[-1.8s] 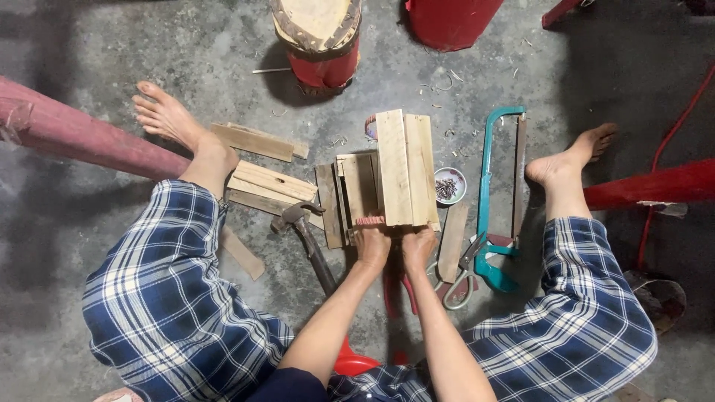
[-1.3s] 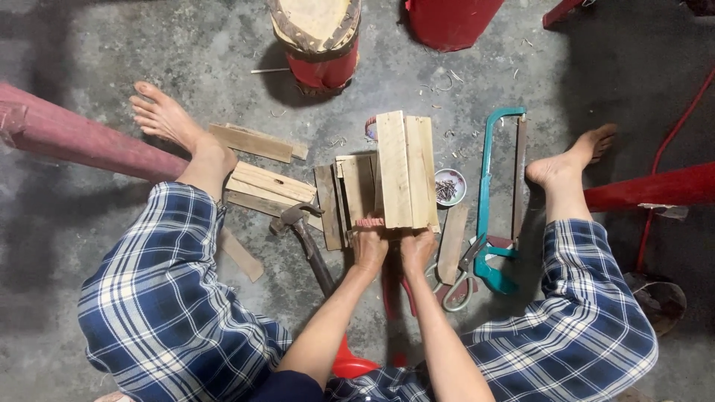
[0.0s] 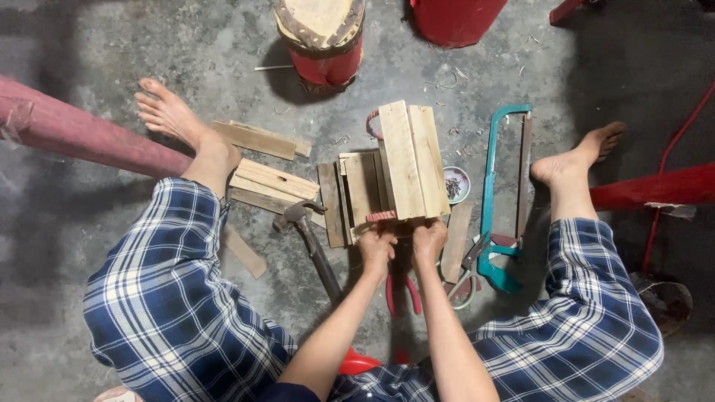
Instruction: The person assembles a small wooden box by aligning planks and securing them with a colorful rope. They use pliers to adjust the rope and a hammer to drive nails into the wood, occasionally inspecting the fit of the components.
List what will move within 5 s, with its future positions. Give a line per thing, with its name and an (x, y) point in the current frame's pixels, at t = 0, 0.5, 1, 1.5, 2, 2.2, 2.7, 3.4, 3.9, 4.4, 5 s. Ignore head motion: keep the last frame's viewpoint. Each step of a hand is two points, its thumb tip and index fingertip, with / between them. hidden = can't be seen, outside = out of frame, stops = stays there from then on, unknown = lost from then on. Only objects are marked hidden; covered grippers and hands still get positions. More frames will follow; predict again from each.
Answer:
red-handled pliers: (402, 288) (402, 288) (402, 288) (402, 288) (402, 288) (402, 288) (404, 284) (417, 248) stops
right hand: (419, 219)/(423, 214) (416, 220)/(422, 217) (418, 221)/(424, 215) (417, 222)/(424, 214) (418, 226)/(424, 215) (409, 269)/(420, 256) (402, 295)/(413, 285) (406, 262)/(426, 243) stops

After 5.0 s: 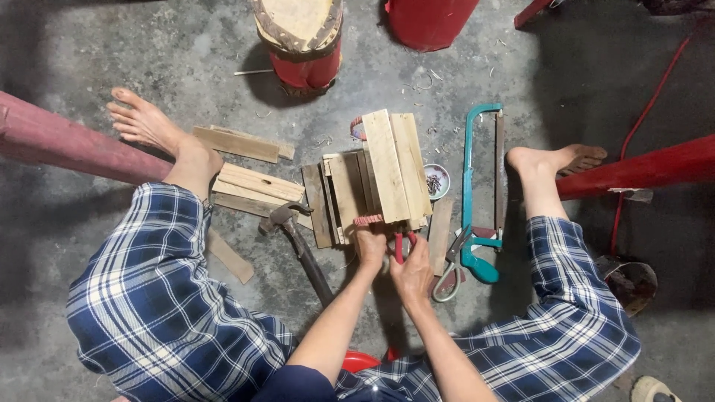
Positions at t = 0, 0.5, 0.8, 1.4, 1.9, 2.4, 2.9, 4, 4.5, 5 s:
wooden slat frame with rope-wrapped hoops: (391, 170) (392, 169) (393, 170) (396, 166) (395, 167) (397, 168) (395, 169) (394, 165) (398, 169) (382, 183)
red-handled pliers: (403, 241) (400, 241) (401, 240) (399, 238) (398, 242) (396, 244) (401, 242) (407, 274) (426, 293) (426, 293)
left hand: (376, 237)/(380, 230) (377, 235)/(382, 235) (377, 231)/(383, 236) (378, 228)/(383, 237) (370, 222)/(366, 227) (364, 225)/(370, 229) (366, 225)/(371, 229) (366, 223)/(370, 226) (366, 223)/(372, 219) (350, 169)/(352, 163)
right hand: (393, 255)/(408, 238) (394, 254)/(407, 241) (394, 252)/(408, 242) (391, 257)/(406, 250) (395, 259)/(409, 247) (397, 253)/(408, 240) (395, 245)/(411, 242) (413, 295)/(421, 280) (405, 233)/(414, 226) (392, 242)/(396, 231)

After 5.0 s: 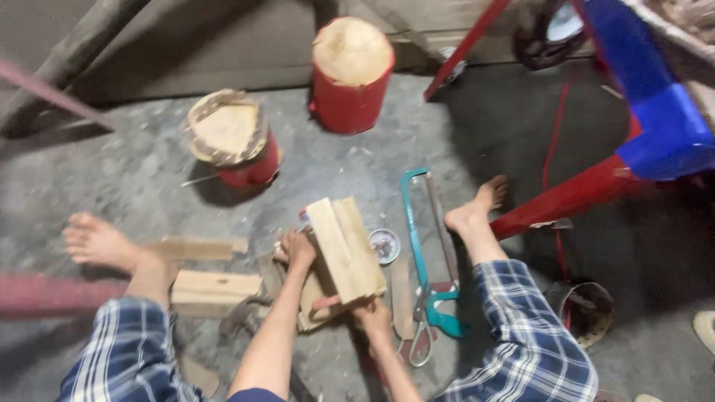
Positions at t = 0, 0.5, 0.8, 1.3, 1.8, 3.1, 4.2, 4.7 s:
wooden slat frame with rope-wrapped hoops: (340, 252) (348, 265) (351, 272) (359, 277) (354, 263) (324, 260) (271, 237) (296, 260)
square base of stacked wooden boards: (313, 293) (313, 293) (313, 293) (313, 293) (313, 293) (342, 241) (340, 269) (332, 261)
left hand: (308, 243)/(309, 236) (302, 227)/(311, 224) (311, 234)/(309, 222) (335, 236)/(330, 220) (336, 247)/(334, 243) (296, 258)/(309, 265) (279, 259)/(283, 258) (306, 265)/(314, 265)
right hand: (357, 311)/(360, 299) (358, 310)/(365, 303) (400, 288)/(404, 292) (487, 190)/(456, 217) (423, 208)/(427, 208) (365, 289)/(377, 274) (368, 288)/(380, 275) (368, 290)/(375, 281)

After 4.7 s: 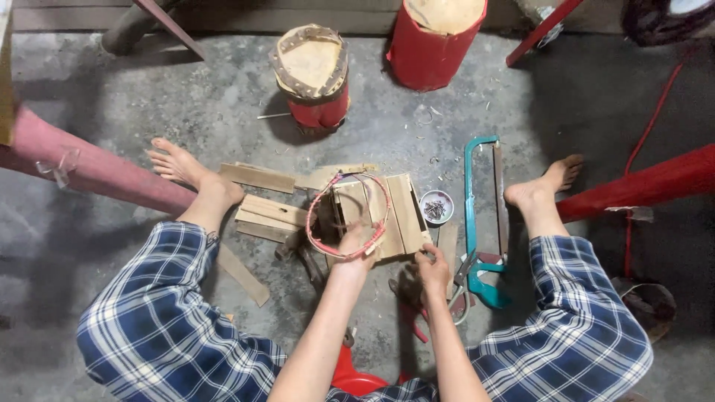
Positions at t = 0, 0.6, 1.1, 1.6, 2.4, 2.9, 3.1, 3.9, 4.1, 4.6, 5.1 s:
wooden slat frame with rope-wrapped hoops: (346, 212) (351, 216) (358, 220) (348, 224) (353, 224) (346, 221) (345, 223) (348, 228) (354, 232) (356, 223) (363, 202)
square base of stacked wooden boards: (383, 218) (368, 221) stops
left hand: (357, 218)/(363, 220) (356, 236)/(362, 239) (351, 259)/(334, 234) (304, 241)/(294, 231) (357, 268)/(357, 258) (353, 262)/(354, 255) (359, 264)/(358, 255) (328, 251)/(349, 245) (301, 241)/(315, 231) (333, 247)/(320, 220) (343, 245)/(340, 232)
right hand: (414, 252)/(422, 245) (377, 251)/(372, 226) (378, 258)/(375, 232) (419, 249)/(428, 232) (378, 246)/(381, 240) (373, 239)/(372, 236) (369, 242)/(369, 239) (375, 240)/(375, 238) (386, 235)/(384, 239) (377, 244)/(382, 238) (391, 241)/(397, 233)

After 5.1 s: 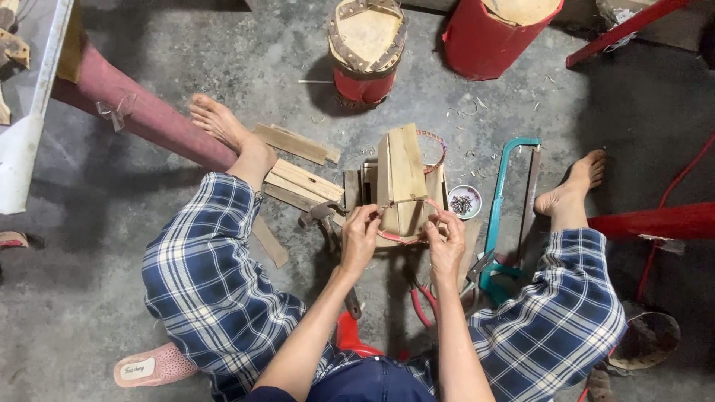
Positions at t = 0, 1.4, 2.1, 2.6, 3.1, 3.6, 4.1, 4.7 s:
wooden slat frame with rope-wrapped hoops: (407, 182) (409, 187) (442, 175) (462, 173) (449, 190) (451, 186) (426, 190) (431, 188)
pale plank with knot hole: (307, 179) (307, 179) (307, 179) (293, 175) (300, 168) (303, 161) (352, 181) (413, 207)
left hand: (380, 220)/(380, 208) (376, 225)/(368, 191) (308, 183)/(304, 175) (313, 174)/(293, 169) (307, 172)/(266, 162) (308, 159)/(296, 156) (384, 193)/(383, 180) (381, 232)/(388, 215)
right hand: (427, 223)/(434, 216) (416, 225)/(424, 215) (424, 220)/(432, 214) (430, 219)/(433, 219) (424, 235)/(431, 227) (450, 237)/(456, 230) (456, 230)/(460, 220) (449, 231)/(462, 218)

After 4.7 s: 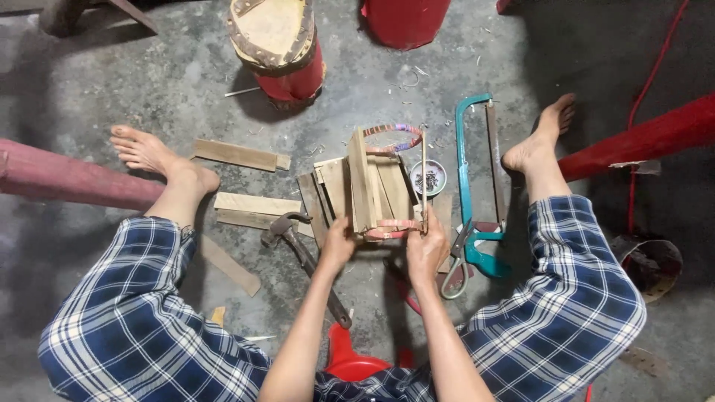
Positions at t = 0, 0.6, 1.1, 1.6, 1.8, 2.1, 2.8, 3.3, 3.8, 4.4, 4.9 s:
wooden slat frame with rope-wrapped hoops: (387, 183) (379, 178) (379, 179) (377, 181) (378, 180) (375, 182) (367, 182) (362, 186) (367, 185) (373, 186) (372, 189)
pale plank with knot hole: (378, 204) (373, 191) (370, 191) (370, 192) (369, 190) (369, 191) (368, 190) (369, 192) (373, 191) stops
left hand: (352, 237)/(355, 218) (376, 244)/(366, 235) (374, 241)/(360, 239) (371, 231)/(358, 233) (369, 232)/(356, 232) (370, 231)/(357, 229) (362, 231)/(358, 230) (363, 232)/(365, 235) (365, 234)/(365, 234) (332, 244)/(333, 243) (298, 245)/(291, 249)
right hand: (414, 224)/(426, 206) (406, 225)/(418, 204) (406, 223)/(418, 202) (402, 226)/(416, 203) (402, 226)/(417, 203) (397, 227)/(413, 205) (395, 229)/(397, 220) (390, 228)/(386, 228) (393, 233)/(393, 228) stops

